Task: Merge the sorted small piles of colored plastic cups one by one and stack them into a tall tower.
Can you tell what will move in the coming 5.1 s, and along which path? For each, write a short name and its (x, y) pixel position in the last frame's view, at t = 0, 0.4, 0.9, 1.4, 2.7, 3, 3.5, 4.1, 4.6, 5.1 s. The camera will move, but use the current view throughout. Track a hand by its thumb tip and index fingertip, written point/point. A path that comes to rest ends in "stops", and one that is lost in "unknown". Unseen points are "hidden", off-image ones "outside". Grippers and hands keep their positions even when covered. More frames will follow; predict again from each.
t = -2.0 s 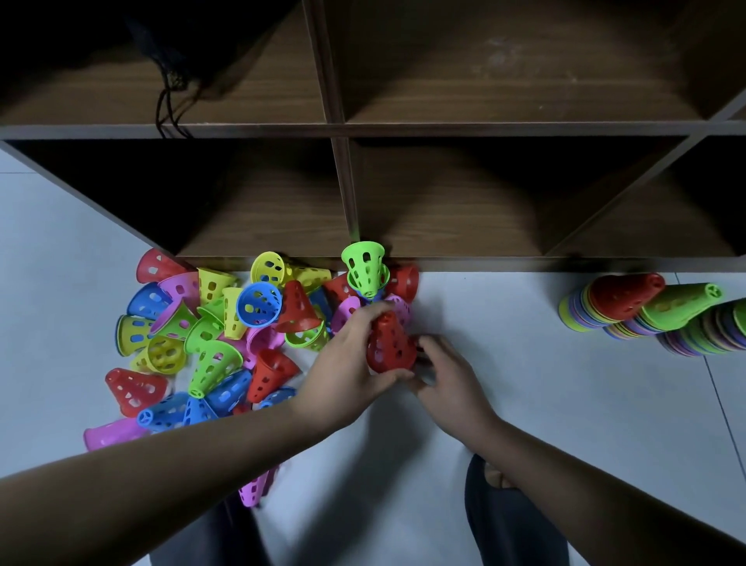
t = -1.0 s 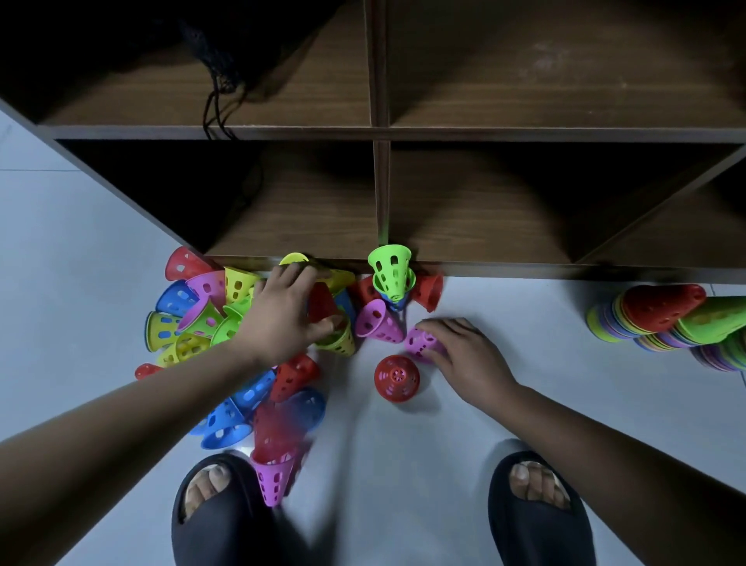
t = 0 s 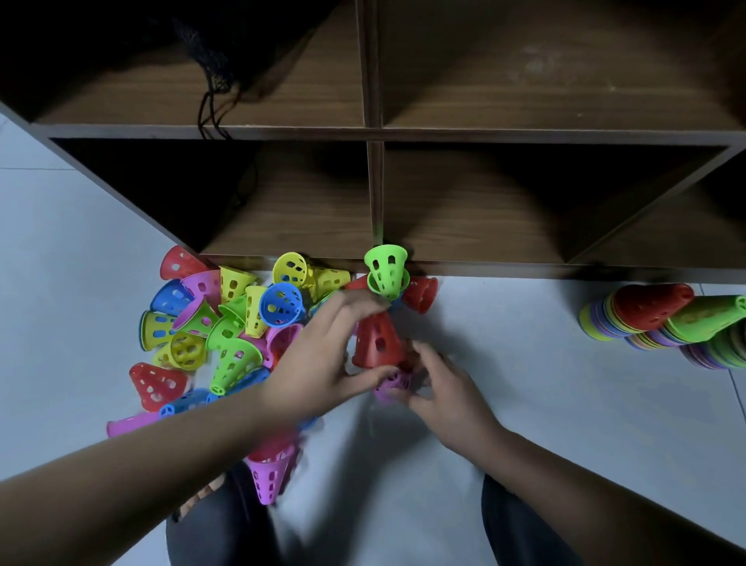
red perforated cup: (378, 342) (393, 388) (390, 380) (390, 380) hidden hidden hidden hidden hidden hidden
pink perforated cup: (373, 319) (373, 319) (373, 319) (368, 334) (374, 374) hidden hidden hidden hidden hidden
red perforated cup: (420, 293) (420, 293) (422, 291) (442, 328) (398, 382) (385, 382) stops
green perforated cup: (386, 268) (386, 268) (386, 268) (386, 268) (386, 268) (386, 268) (379, 272) (373, 278) (389, 322) (394, 355)
blue perforated cup: (391, 304) (391, 304) (391, 304) (391, 304) (391, 304) (391, 304) (390, 309) (411, 303) (409, 365) (396, 390)
left hand: (393, 365)/(380, 304) (385, 410)/(402, 364) (377, 359)/(375, 336) (353, 346)/(360, 342) (363, 373)/(358, 364) (357, 326)/(352, 317) (380, 292)/(357, 284) (361, 300)/(352, 291) (360, 341)/(354, 310) (358, 374)/(363, 335)
right hand: (384, 391)/(399, 347) (433, 354)/(421, 331) (428, 325)/(413, 299) (465, 334)/(464, 326) (426, 366)/(414, 363) (424, 345)/(416, 339) (405, 318)/(397, 313) (438, 310)/(441, 311) (435, 357)/(429, 355) (425, 376)/(417, 367)

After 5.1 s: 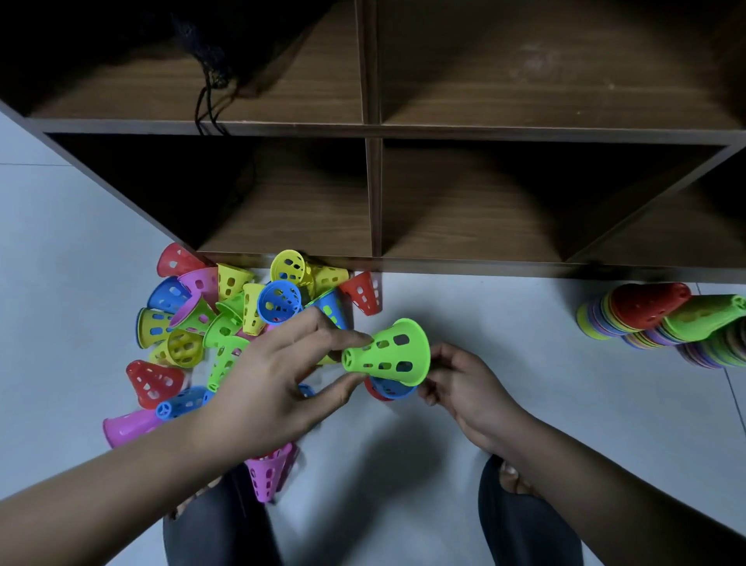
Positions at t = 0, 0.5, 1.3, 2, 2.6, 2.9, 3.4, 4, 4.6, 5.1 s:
green perforated cup: (392, 354) (376, 370) (383, 382) (383, 382) (383, 382) hidden hidden hidden hidden hidden
red perforated cup: (362, 292) (362, 292) (345, 293) (353, 303) (389, 372) (417, 371) hidden hidden hidden hidden
blue perforated cup: (279, 301) (279, 301) (283, 298) (299, 297) (376, 329) (389, 365) (390, 380) (390, 307) stops
yellow cup with green lining: (309, 349) (309, 349) (309, 349) (309, 349) (309, 349) (309, 349) (309, 349) (309, 349) (315, 360) (294, 345)
left hand: (356, 372)/(361, 334) (358, 384)/(366, 354) (294, 329)/(282, 305) (285, 310)/(283, 303) (337, 323)/(342, 335) (351, 351)/(355, 362) (359, 368)/(358, 373) (314, 376)/(307, 353) (314, 385)/(314, 335) (323, 366)/(310, 330)
right hand: (423, 374)/(415, 366) (415, 370)/(412, 373) (381, 301)/(357, 292) (401, 294)/(402, 293) (425, 361)/(415, 356) (430, 366)/(421, 361) (426, 382)/(422, 378) (397, 427)/(395, 422) (358, 432)/(360, 382) (377, 360)/(372, 331)

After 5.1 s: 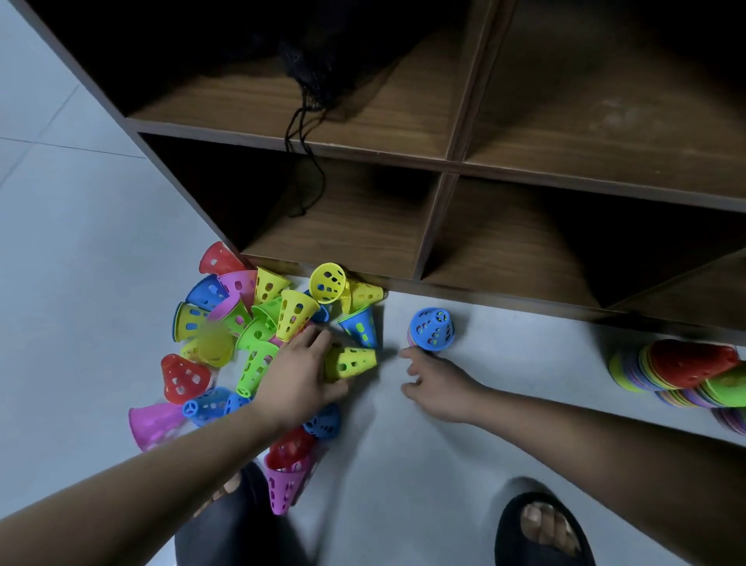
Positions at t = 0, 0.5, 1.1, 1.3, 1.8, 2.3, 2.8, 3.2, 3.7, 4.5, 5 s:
yellow cup with green lining: (349, 363) (292, 326) (327, 307) (372, 306) (438, 324) (425, 322) (425, 322) (425, 322) (425, 322) hidden hidden
blue cup with green lining: (359, 326) (343, 327) (386, 314) (434, 328) hidden hidden hidden hidden hidden hidden hidden
yellow perforated cup: (328, 282) (328, 282) (328, 282) (328, 282) (328, 282) (328, 282) (325, 282) (326, 284) (390, 293) (433, 334) hidden
yellow perforated cup: (295, 313) (295, 313) (295, 313) (295, 313) (295, 313) (297, 312) (298, 311) (294, 319) (337, 293) (437, 306) (431, 322)
left hand: (353, 382)/(344, 344) (316, 342)/(300, 316) (343, 327)/(322, 310) (382, 325)/(358, 301) (438, 340)/(423, 303) (327, 331)/(327, 311) (298, 313)/(296, 289) (301, 306)/(295, 297) (325, 279)/(317, 285) (401, 296)/(409, 306) (377, 317)/(386, 317)
right hand: (405, 383)/(401, 352) (366, 337)/(359, 321) (422, 301)/(427, 320) (464, 316)/(471, 344) (462, 354)/(459, 363) (394, 370)/(394, 377) (345, 303)/(329, 284) (354, 289)/(337, 279) (421, 282)/(419, 299) (452, 368)/(453, 376) (425, 358)/(425, 367)

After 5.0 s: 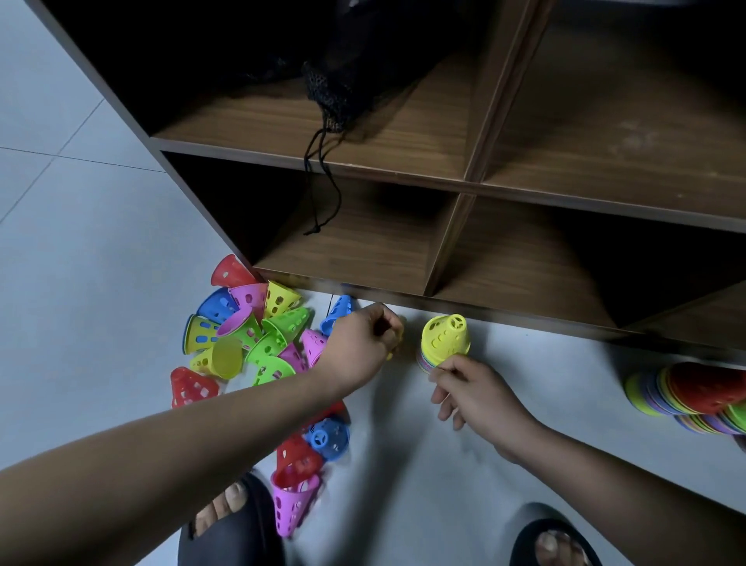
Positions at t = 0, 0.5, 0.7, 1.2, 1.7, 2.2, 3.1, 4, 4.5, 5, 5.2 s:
yellow perforated cup: hidden (379, 336) (377, 334) (379, 386) (408, 370) (453, 340) (442, 351) hidden hidden hidden hidden
pink perforated cup: (312, 345) (312, 345) (326, 355) (327, 363) (359, 334) (418, 309) (467, 323) (449, 350) stops
blue perforated cup: (338, 314) (338, 314) (338, 314) (338, 314) (338, 314) hidden hidden (335, 341) (347, 308) (425, 301) (452, 312)
blue perforated cup: (328, 438) (328, 438) (328, 438) (328, 438) (328, 438) (328, 438) (328, 438) (324, 457) (362, 411) (499, 333) (528, 310)
left hand: (388, 333)/(396, 334) (342, 350)/(323, 333) (332, 352)/(321, 338) (318, 357)/(321, 351) (339, 326)/(335, 319) (387, 309)/(378, 309) (375, 313)/(377, 302) (348, 364)/(330, 324) (365, 332)/(336, 278) (445, 332)/(413, 264) (470, 349)/(444, 274)
right hand: (437, 376)/(436, 385) (383, 369)/(382, 341) (376, 355)/(374, 327) (388, 380)/(381, 380) (432, 369)/(436, 357) (476, 327)/(478, 323) (453, 337)/(467, 318) (338, 478)/(318, 457) (378, 408)/(376, 387) (528, 328)/(533, 303) (558, 305)/(567, 284)

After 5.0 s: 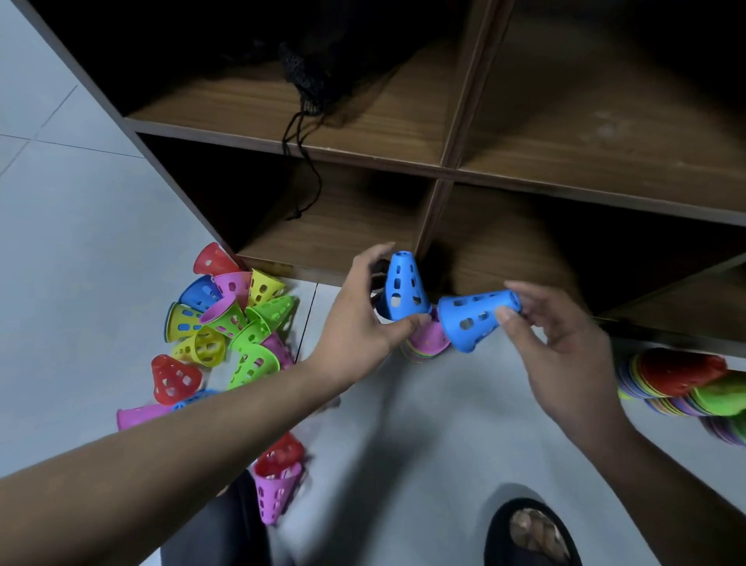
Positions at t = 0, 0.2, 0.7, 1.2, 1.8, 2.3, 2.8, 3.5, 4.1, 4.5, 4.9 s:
blue perforated cup: (404, 287) (431, 298) (424, 340) hidden hidden hidden hidden hidden hidden hidden hidden
blue perforated cup: (474, 317) (502, 295) (436, 319) (418, 330) (418, 330) (418, 330) (418, 330) hidden hidden hidden hidden
green perforated cup: (254, 366) (254, 366) (254, 366) (258, 362) (241, 364) (296, 323) (366, 296) (438, 323) (424, 330) stops
red perforated cup: (301, 394) (301, 394) (301, 394) (301, 394) (301, 390) (350, 340) (431, 317) hidden hidden hidden hidden
pink perforated cup: (277, 351) (277, 351) (277, 351) (277, 351) (277, 351) (277, 351) (277, 351) (277, 351) (277, 351) (280, 355) (291, 368)
pink perforated cup: (275, 492) (275, 492) (275, 492) (275, 492) (275, 492) (275, 492) (275, 492) (275, 492) (275, 492) (272, 494) (275, 512)
left hand: (424, 317)/(393, 251) (448, 335)/(424, 261) (402, 355)/(389, 287) (290, 370)/(278, 336) (262, 382)/(244, 349) (302, 344)/(296, 311) (361, 311)/(357, 281) (432, 327)/(444, 295) (287, 363)/(294, 341) (273, 372)/(282, 345) (277, 368)/(298, 339)
right hand: (503, 313)/(508, 288) (532, 290)/(540, 270) (457, 308)/(457, 288) (343, 386)/(339, 366) (319, 397)/(300, 395) (375, 346)/(367, 321) (459, 316)/(454, 307) (459, 351)/(459, 342) (352, 456)/(345, 448) (291, 477)/(280, 470) (300, 500)/(297, 484)

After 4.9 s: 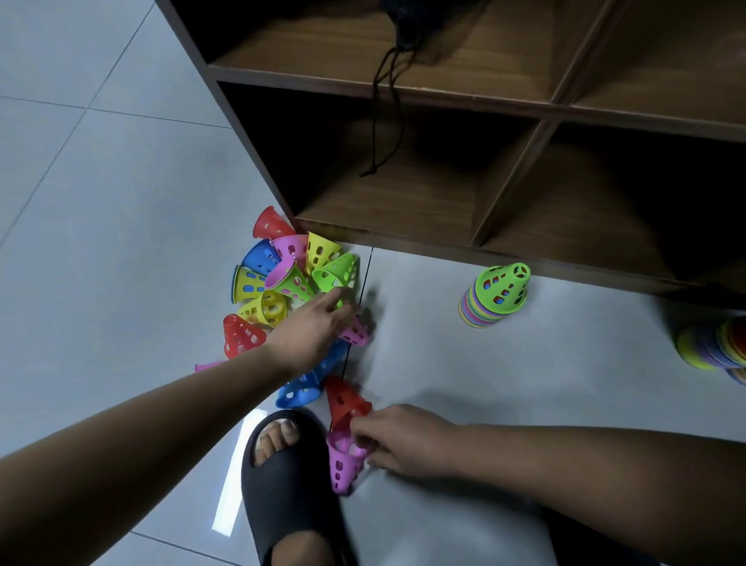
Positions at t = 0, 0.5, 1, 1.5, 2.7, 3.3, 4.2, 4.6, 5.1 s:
pink perforated cup: (353, 329) (367, 325) (411, 271) (494, 226) (503, 288) (503, 288) (503, 288) hidden hidden
pink perforated cup: (345, 462) (367, 443) (466, 299) (516, 277) hidden hidden hidden hidden hidden
green perforated cup: (325, 301) (325, 301) (325, 301) (325, 301) (325, 301) (322, 325) (499, 266) (516, 281) (528, 305)
red perforated cup: (345, 404) (345, 404) (345, 404) (345, 404) (345, 404) (342, 406) (527, 329) (549, 311) (528, 274)
left hand: (340, 329)/(360, 302) (345, 330)/(367, 305) (409, 287)/(410, 251) (509, 247)/(494, 206) (337, 334)/(331, 295) (334, 333)/(322, 305) (491, 278)/(485, 243) (507, 288)/(532, 248) (523, 287)/(514, 265)
right hand: (371, 452)/(367, 438) (382, 440)/(383, 438) (498, 315)/(492, 310) (533, 297)/(525, 299) (377, 407)/(369, 385) (357, 404)/(355, 396) (547, 313)/(541, 319) (578, 287)/(568, 299) (561, 274)/(554, 284)

